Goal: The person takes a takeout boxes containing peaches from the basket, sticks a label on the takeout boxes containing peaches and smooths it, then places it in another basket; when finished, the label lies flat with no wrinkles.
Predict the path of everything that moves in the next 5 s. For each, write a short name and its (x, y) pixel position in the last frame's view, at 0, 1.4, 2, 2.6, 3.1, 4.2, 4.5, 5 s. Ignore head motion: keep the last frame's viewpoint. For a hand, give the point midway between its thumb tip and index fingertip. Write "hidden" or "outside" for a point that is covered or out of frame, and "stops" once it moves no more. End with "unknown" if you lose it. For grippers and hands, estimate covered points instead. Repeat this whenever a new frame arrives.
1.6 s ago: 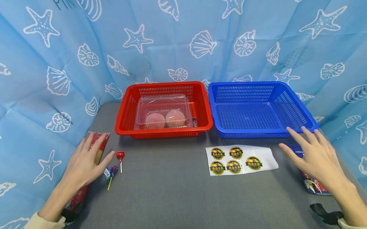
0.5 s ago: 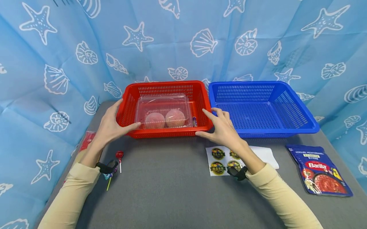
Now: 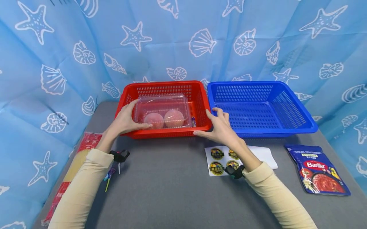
clear plastic takeout box with two peaches: (162, 113) (161, 106) (162, 103) (163, 121) (164, 152) (166, 165) stops
left hand: (148, 112) (150, 110) (145, 111) (139, 135) (138, 164) (145, 176) (145, 174) (146, 173)

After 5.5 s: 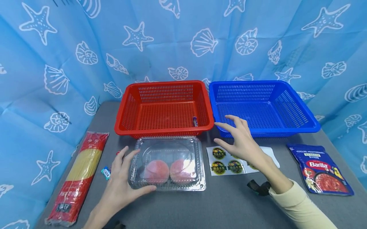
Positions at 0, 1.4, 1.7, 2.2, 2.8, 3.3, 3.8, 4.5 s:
round black and gold fruit label: (236, 153) (236, 153) (237, 153) (237, 153) (237, 151) (240, 150) (237, 147) (226, 148)
left hand: (151, 166) (243, 177) (244, 179) (239, 183) (238, 182) (239, 182) (240, 181) (243, 199)
right hand: (219, 133) (245, 150) (243, 154) (245, 153) (248, 153) (250, 150) (247, 149) (237, 150)

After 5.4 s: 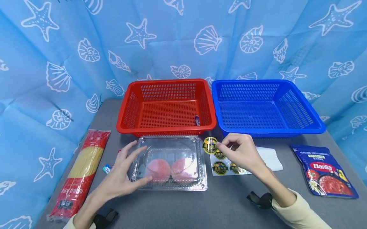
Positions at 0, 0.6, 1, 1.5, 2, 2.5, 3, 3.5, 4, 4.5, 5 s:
clear plastic takeout box with two peaches: (169, 163) (175, 162) stops
round black and gold fruit label: (210, 146) (195, 148) (181, 151) (174, 152) stops
left hand: (152, 163) (164, 165) (164, 165) (164, 166) (167, 169) (172, 172) stops
right hand: (223, 149) (205, 150) (191, 153) (184, 154) (185, 155) (185, 154) (185, 155) (173, 153) (173, 155) (175, 154) (179, 155)

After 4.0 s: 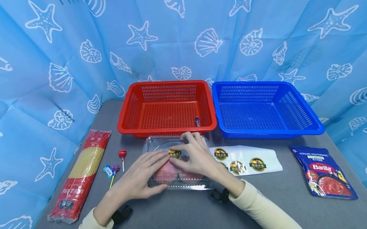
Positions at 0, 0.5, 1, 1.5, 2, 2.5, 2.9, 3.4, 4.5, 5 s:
right hand: (174, 155) (176, 154) (179, 155) (181, 155) (187, 154) (189, 156) (190, 157) (202, 154) (313, 122) (315, 123)

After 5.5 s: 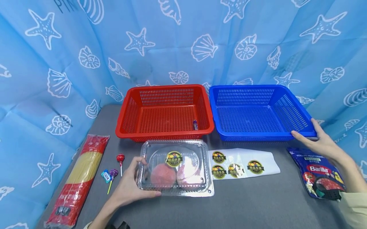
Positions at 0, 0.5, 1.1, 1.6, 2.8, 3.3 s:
clear plastic takeout box with two peaches: (175, 168) (183, 165) (205, 130) (227, 109) (252, 114) (250, 115)
round black and gold fruit label: (174, 159) (182, 157) (203, 121) (226, 100) (255, 108) (254, 108)
left hand: (156, 176) (161, 175) (184, 140) (212, 116) (246, 119) (245, 121)

